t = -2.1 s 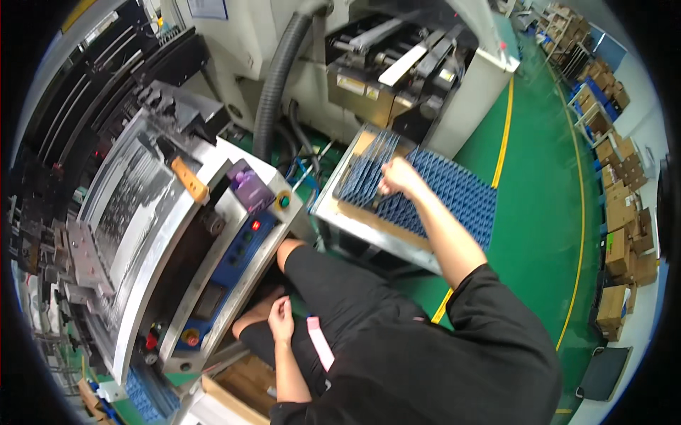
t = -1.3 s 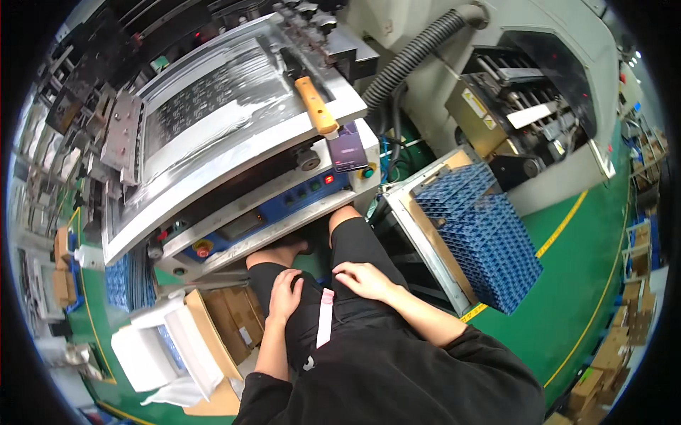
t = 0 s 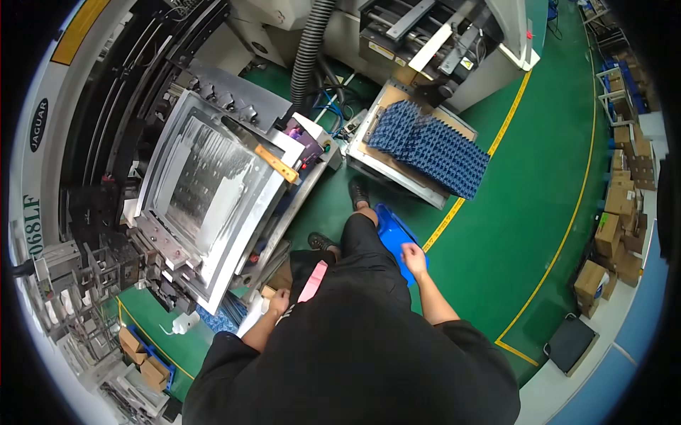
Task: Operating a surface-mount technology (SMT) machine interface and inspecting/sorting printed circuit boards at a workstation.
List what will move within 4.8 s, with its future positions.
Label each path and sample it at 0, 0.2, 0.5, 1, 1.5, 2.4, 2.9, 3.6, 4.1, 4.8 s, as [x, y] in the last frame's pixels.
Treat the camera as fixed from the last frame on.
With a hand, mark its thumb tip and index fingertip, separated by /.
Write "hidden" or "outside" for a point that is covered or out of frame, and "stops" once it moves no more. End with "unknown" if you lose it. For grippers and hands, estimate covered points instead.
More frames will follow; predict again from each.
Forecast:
left hand: [287, 289]/[286, 288] [303, 293]/[304, 295] [322, 258]/[321, 260] [375, 235]/[374, 235] [449, 235]/[442, 234] [556, 25]/[552, 23] outside outside stops
right hand: [404, 243]/[401, 247] [418, 267]/[418, 275] [435, 236]/[431, 237] [473, 272]/[470, 273] [533, 210]/[530, 211] [571, 132]/[569, 135] [571, 49]/[569, 50] unknown

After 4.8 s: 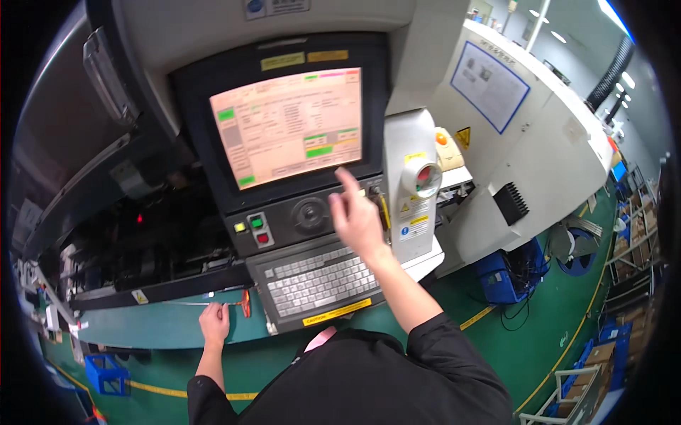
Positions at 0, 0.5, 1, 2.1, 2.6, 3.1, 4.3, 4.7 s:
right hand: [334, 199]/[340, 173] [320, 216]/[320, 204] [318, 214]/[320, 205] [314, 214]/[316, 207] [313, 213]/[316, 206] [316, 212]/[319, 203] [311, 256]/[316, 227] [313, 255]/[318, 227]

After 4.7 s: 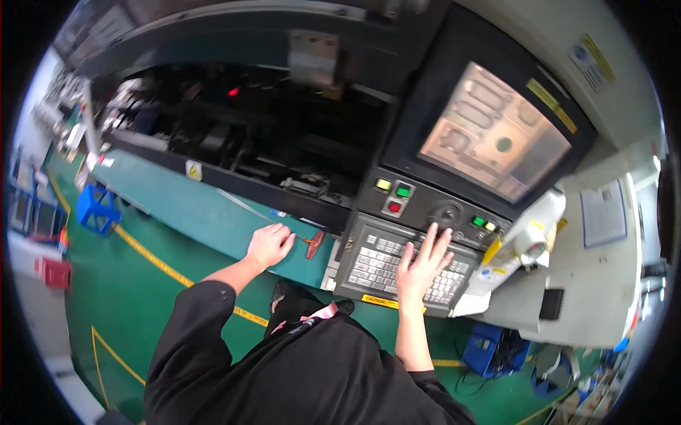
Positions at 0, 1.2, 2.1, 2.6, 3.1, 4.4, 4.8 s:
blue plastic stool: [98, 209] [98, 209] [98, 209] [98, 209] [98, 209] [99, 194] hidden
left hand: [292, 237]/[282, 241] [231, 269]/[232, 270] [175, 350]/[178, 351] [121, 314]/[123, 315] [92, 276]/[95, 279] [93, 195]/[98, 195] [94, 176]/[98, 176]
right hand: [412, 245]/[436, 225] [380, 209]/[407, 197] [184, 274]/[190, 272] [122, 248]/[127, 247] [98, 214]/[102, 214] [94, 180]/[96, 182] [110, 162]/[111, 161]

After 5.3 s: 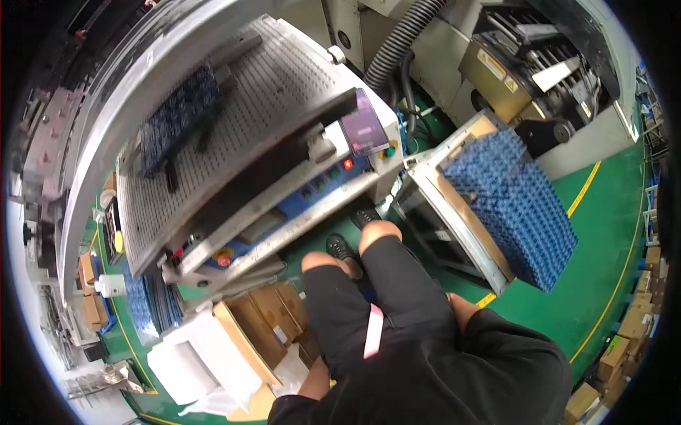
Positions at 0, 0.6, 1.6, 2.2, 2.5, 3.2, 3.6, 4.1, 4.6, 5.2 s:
blue circuit board panel: hidden hidden hidden hidden hidden hidden hidden [511, 180] [547, 213] [416, 242]
left hand: [320, 331]/[318, 324] [317, 294]/[319, 292] [371, 228]/[367, 220] [396, 221]/[392, 212] [397, 216]/[391, 207] [403, 210]/[397, 200] [399, 215]/[392, 207] [393, 217]/[386, 209] [395, 219]/[388, 211] [371, 280]/[382, 249]
right hand: [400, 276]/[398, 274] [369, 220]/[378, 221] [377, 230]/[375, 220] [417, 153]/[415, 141] [384, 144]/[392, 120] [495, 183]/[494, 180] [520, 194]/[531, 204] [511, 179]/[516, 189] [582, 222]/[577, 234] [474, 245]/[469, 259]

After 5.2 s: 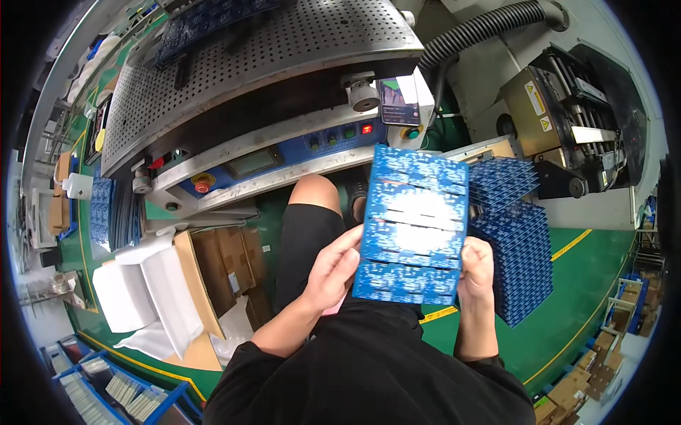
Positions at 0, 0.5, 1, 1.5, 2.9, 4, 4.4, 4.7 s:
blue circuit board panel: [413, 225] [412, 245] [420, 248] [423, 242] [583, 120] [598, 125] stops
left hand: [356, 249]/[376, 221] [359, 269]/[381, 238] [365, 253]/[395, 230] [354, 254]/[383, 227] [366, 212]/[376, 215] [107, 227]/[110, 221] [117, 225]/[107, 214] [115, 241]/[109, 232]
right hand: [468, 250]/[457, 263] [468, 253]/[440, 253] [476, 249]/[450, 251] [479, 259]/[445, 253] [592, 157]/[578, 155] [377, 220]/[362, 213] [363, 224]/[353, 214] [359, 225]/[347, 216]

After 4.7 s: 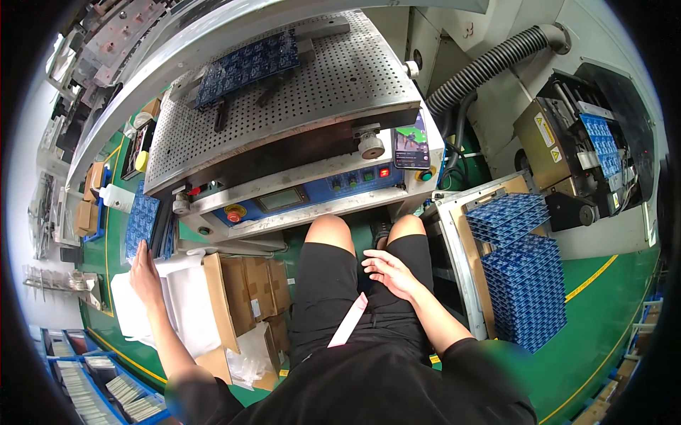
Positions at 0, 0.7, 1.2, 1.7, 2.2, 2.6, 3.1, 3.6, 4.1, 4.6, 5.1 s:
blue circuit board panel: [140, 221] [140, 219] [189, 275] [345, 274] [363, 268] [363, 263] [366, 264] [366, 263] [363, 265] [282, 237] [249, 65]
blue circuit board panel: [247, 66] [247, 66] [247, 66] [247, 66] [247, 66] [247, 66] [254, 79] [258, 60] [393, 92] [376, 97] [376, 97]
left hand: [148, 251]/[143, 242] [150, 244]/[145, 233] [165, 311]/[164, 303] [313, 296]/[315, 280] [325, 291]/[333, 281] [334, 288]/[340, 276] [339, 287]/[346, 279] [336, 289]/[343, 277] [330, 285]/[340, 274] [224, 287]/[236, 257] [204, 84]/[194, 103]
right hand: [377, 261]/[367, 252] [378, 260]/[369, 254] [373, 265]/[361, 262] [393, 277]/[387, 277] [418, 87]/[410, 69] [325, 73]/[333, 62] [301, 74]/[315, 64] [302, 33]/[305, 34] [482, 106]/[465, 96] [507, 106]/[486, 81] [281, 51]/[311, 49]

